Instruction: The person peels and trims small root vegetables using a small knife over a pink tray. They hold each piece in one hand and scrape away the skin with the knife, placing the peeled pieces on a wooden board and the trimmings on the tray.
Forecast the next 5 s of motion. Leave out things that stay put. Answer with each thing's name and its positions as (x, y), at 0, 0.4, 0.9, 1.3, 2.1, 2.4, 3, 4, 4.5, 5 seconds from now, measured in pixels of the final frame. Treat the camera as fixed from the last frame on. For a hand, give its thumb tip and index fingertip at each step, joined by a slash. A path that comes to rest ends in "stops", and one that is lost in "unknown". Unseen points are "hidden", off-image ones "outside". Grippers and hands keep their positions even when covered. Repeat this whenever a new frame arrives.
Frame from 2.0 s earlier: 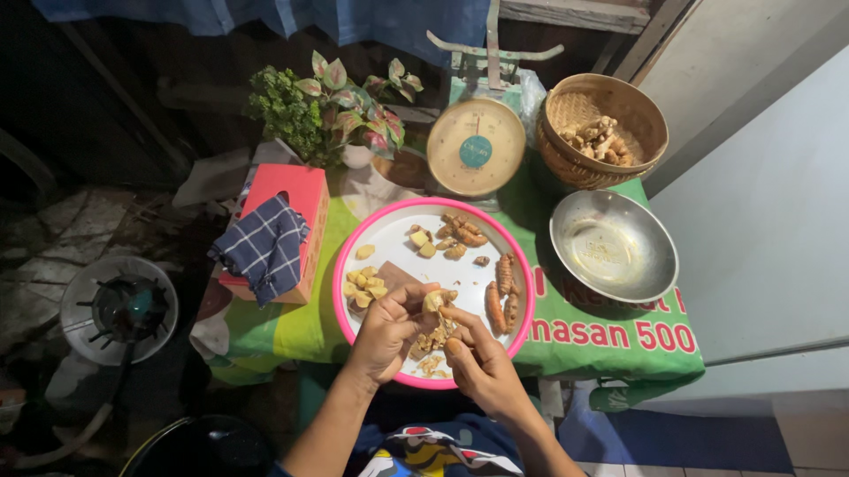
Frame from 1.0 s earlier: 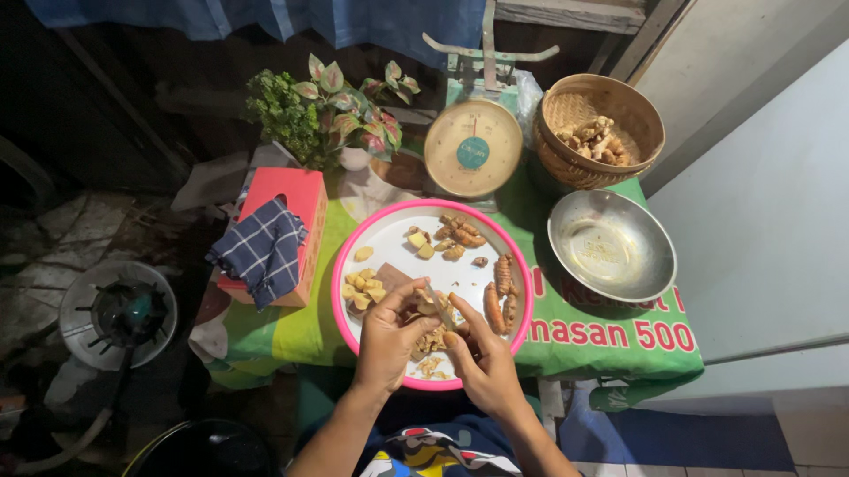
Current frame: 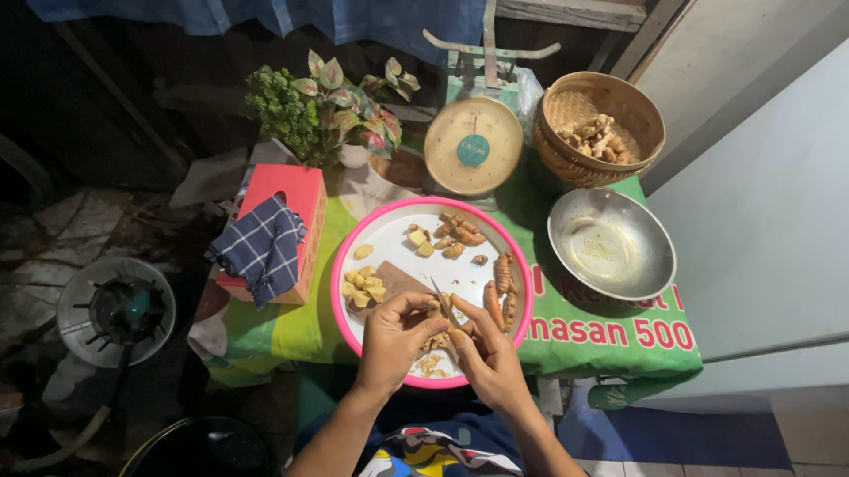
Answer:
left hand: (445, 321)/(440, 306) (443, 322)/(438, 304) (437, 318)/(431, 304) (438, 320)/(436, 303) (434, 316)/(433, 281) (431, 319)/(427, 278) (437, 326)/(440, 286) (438, 333)/(441, 300) (436, 324)/(437, 303) (436, 325)/(441, 292)
right hand: (454, 335)/(452, 299) (457, 326)/(454, 297) (457, 337)/(458, 305) (463, 337)/(456, 308) (473, 315)/(468, 307) (453, 348)/(451, 308) (452, 348)/(448, 321) (460, 359)/(448, 319) (454, 350)/(448, 314) (470, 349)/(461, 308)

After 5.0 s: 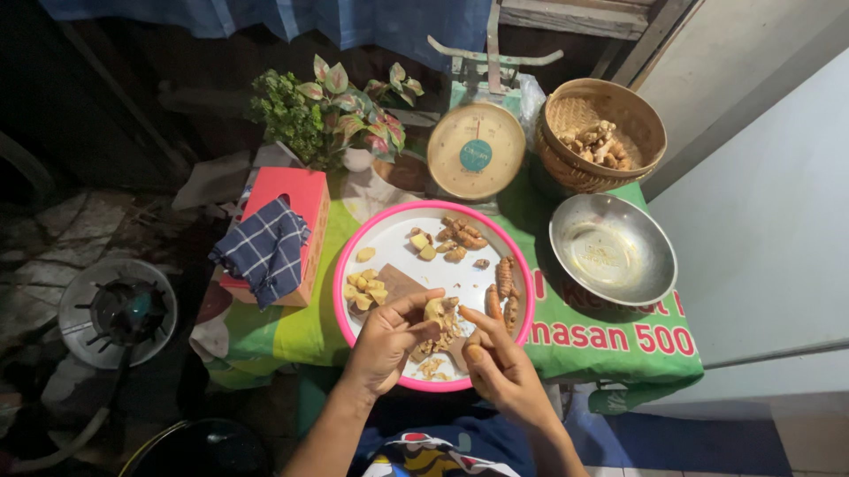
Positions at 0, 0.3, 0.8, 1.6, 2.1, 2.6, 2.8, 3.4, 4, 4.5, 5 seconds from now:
small kitchen knife: (471, 344) (465, 354) (465, 352) (465, 345) (459, 347) (459, 344) (460, 344) (480, 343) (493, 334) (462, 356) (454, 353)
left hand: (437, 329)/(442, 296) (441, 335)/(444, 303) (440, 334)/(439, 311) (430, 320)/(436, 295) (433, 319)/(435, 289) (440, 322)/(437, 303) (438, 323)/(435, 305) (427, 315)/(430, 299) (427, 321)/(433, 298) (433, 330)/(430, 299) (429, 332)/(434, 300)
right hand: (470, 353)/(462, 311) (463, 360)/(454, 317) (452, 350)/(448, 316) (465, 350)/(457, 310) (452, 352)/(451, 311) (452, 345)/(449, 313) (455, 349)/(450, 315) (491, 326)/(482, 304) (499, 307)/(477, 316) (458, 361)/(450, 323) (452, 363)/(448, 325)

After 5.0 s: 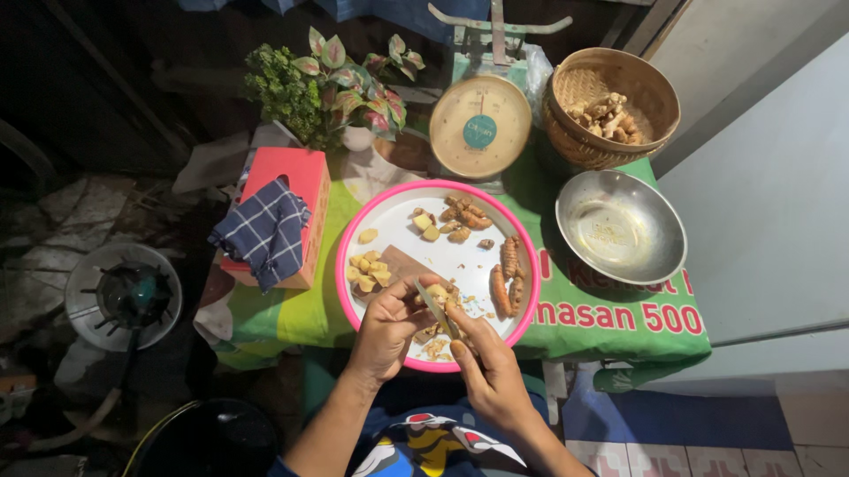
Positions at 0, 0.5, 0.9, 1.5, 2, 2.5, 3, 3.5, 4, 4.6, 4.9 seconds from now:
small kitchen knife: (456, 337) (463, 339) (460, 336) (463, 327) (462, 336) (453, 332) (456, 330) (457, 329) (453, 328) (483, 310) (450, 339)
left hand: (430, 315)/(436, 283) (432, 318)/(442, 284) (438, 321)/(448, 288) (440, 319)/(449, 296) (431, 312)/(436, 285) (428, 315)/(435, 288) (433, 319)/(435, 295) (436, 314)/(428, 299) (434, 313)/(425, 300) (426, 307)/(427, 278) (423, 310)/(426, 276)
right hand: (454, 346)/(450, 308) (466, 343)/(454, 309) (464, 334)/(452, 310) (474, 323)/(455, 306) (462, 341)/(457, 300) (450, 339)/(446, 303) (455, 330)/(447, 303) (468, 323)/(447, 300) (451, 325)/(436, 300) (483, 303)/(484, 292) (448, 345)/(443, 304)

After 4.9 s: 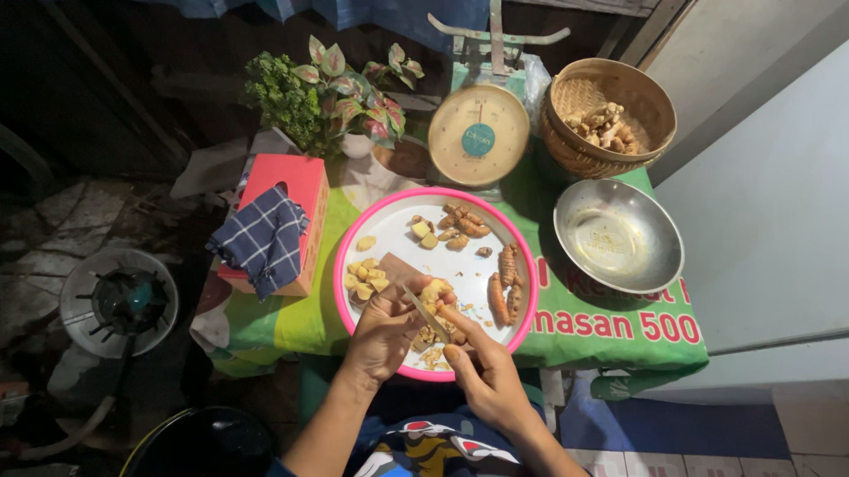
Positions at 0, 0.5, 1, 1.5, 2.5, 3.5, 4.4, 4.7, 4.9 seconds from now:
small kitchen knife: (450, 344) (452, 341) (457, 341) (461, 329) (448, 341) (477, 331) (455, 336) stops
left hand: (423, 316)/(426, 282) (431, 318)/(435, 289) (437, 325)/(441, 298) (440, 321)/(438, 297) (424, 311)/(426, 286) (432, 308)/(441, 286) (431, 307)/(423, 293) (431, 313)/(428, 292) (429, 302)/(427, 290)
right hand: (448, 351)/(443, 309) (452, 347)/(444, 312) (461, 345)/(453, 313) (460, 332)/(454, 303) (448, 350)/(445, 315) (493, 321)/(480, 288) (454, 343)/(452, 308) (456, 331)/(451, 304) (465, 341)/(453, 307)

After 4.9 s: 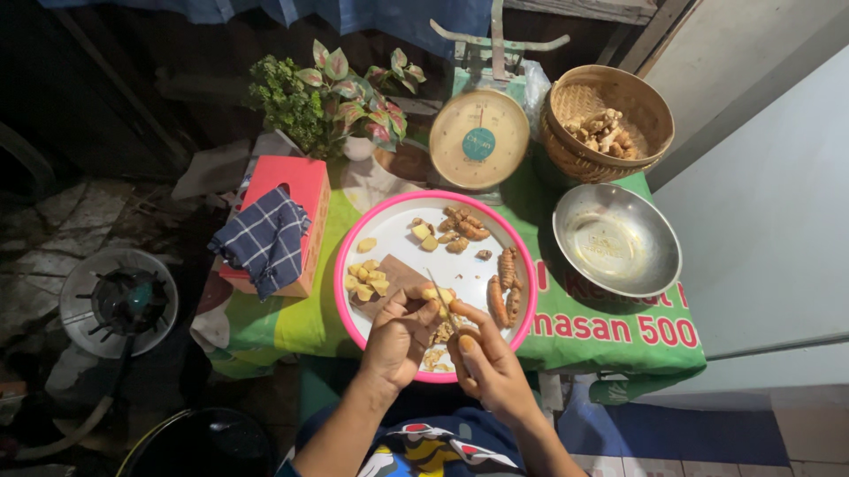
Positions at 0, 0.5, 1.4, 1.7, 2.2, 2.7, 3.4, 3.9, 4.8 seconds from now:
small kitchen knife: (460, 337) (463, 333) (490, 321) (491, 324) (456, 343) (456, 341) (467, 349) (469, 344) (457, 333)
small piece of ginger: (439, 297) (438, 303) (440, 307) (447, 307) (448, 298) (448, 301) (441, 303) (448, 314) (449, 295)
left hand: (431, 304)/(429, 292) (432, 312)/(429, 294) (441, 318)/(443, 286) (430, 304)/(433, 294) (430, 317)/(428, 304) (432, 325)/(432, 316) (431, 309)/(429, 299) (446, 316)/(443, 309) (440, 307)/(436, 297)
right hand: (466, 343)/(454, 309) (471, 328)/(457, 317) (498, 314)/(492, 303) (498, 322)/(489, 301) (462, 351)/(456, 309) (457, 349)/(456, 310) (479, 339)/(464, 334) (478, 332)/(465, 331) (452, 340)/(454, 295)

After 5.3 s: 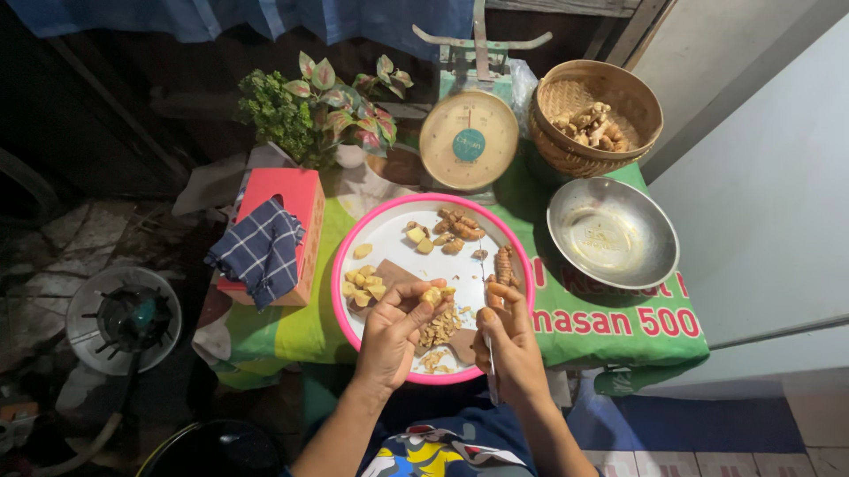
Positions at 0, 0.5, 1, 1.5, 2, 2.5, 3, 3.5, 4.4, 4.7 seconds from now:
small kitchen knife: (488, 327) (458, 326) (460, 330) (455, 333) (462, 331) (464, 332) (474, 325) (485, 329) (491, 330) (498, 326)
small piece of ginger: (432, 295) (438, 308) (438, 308) (436, 306) (426, 310) (429, 310) (415, 298) (366, 297) stops
left hand: (425, 303)/(427, 290) (441, 319)/(436, 302) (439, 321)/(433, 307) (424, 307)/(425, 302) (426, 310)/(425, 303) (437, 331)/(431, 321) (406, 310)/(401, 301) (367, 305)/(366, 290) (464, 346)/(446, 304) (450, 293)/(444, 288)
right hand: (487, 314)/(490, 288) (462, 329)/(458, 294) (463, 329)/(454, 299) (458, 336)/(451, 303) (463, 328)/(450, 307) (465, 331)/(451, 306) (476, 318)/(460, 298) (469, 330)/(468, 335) (473, 323)/(474, 322) (479, 323)/(481, 330)

